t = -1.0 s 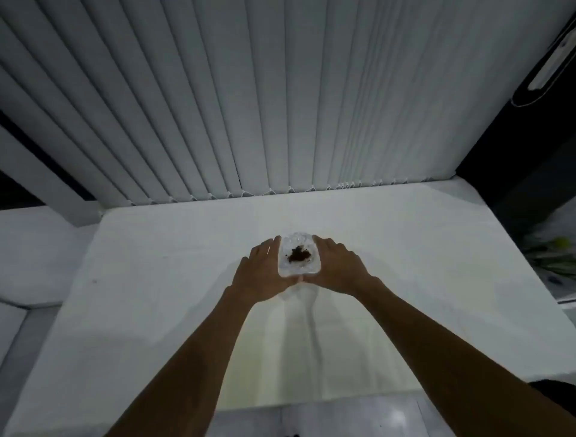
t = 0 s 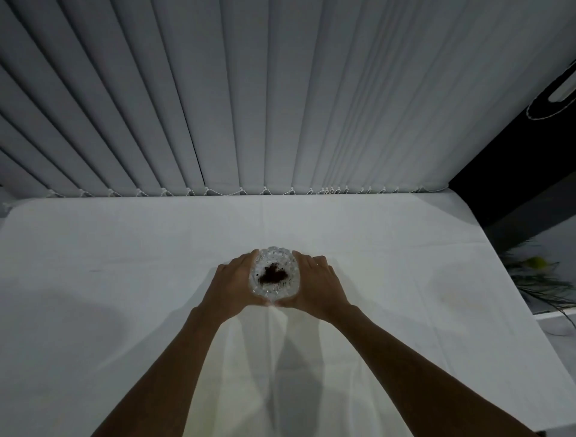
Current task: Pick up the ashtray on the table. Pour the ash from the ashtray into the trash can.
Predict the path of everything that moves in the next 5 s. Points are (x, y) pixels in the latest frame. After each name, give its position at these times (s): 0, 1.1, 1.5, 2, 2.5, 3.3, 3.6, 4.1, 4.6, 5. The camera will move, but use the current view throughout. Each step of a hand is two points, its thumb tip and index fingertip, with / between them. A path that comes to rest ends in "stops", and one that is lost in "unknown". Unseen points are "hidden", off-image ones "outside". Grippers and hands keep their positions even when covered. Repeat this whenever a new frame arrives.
clear cut-glass ashtray: (275, 273) outside outside outside outside outside outside (566, 427) (562, 431) (569, 429)
left hand: (277, 305)/(261, 256) outside outside outside outside outside/(543, 414) outside/(546, 418) outside/(544, 426) (575, 408)/(539, 415) outside/(554, 424)
right hand: (269, 305)/(290, 255) outside outside outside outside outside outside outside/(562, 429) outside outside

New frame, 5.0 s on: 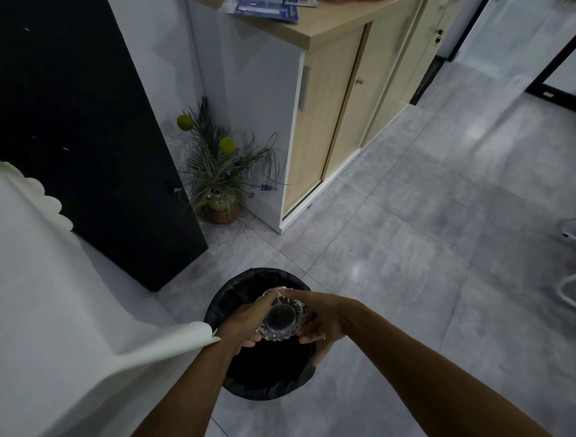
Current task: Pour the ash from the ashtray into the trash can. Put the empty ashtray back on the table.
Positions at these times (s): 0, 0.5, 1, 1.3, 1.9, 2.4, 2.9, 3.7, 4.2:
clear cut-glass ashtray: (281, 315) (294, 300) (353, 274) hidden hidden hidden hidden hidden hidden
left hand: (280, 284)/(273, 319) (299, 344)/(274, 291) (360, 355)/(328, 227) unknown
right hand: (278, 297)/(299, 322) (306, 336)/(308, 283) (364, 365)/(379, 232) unknown

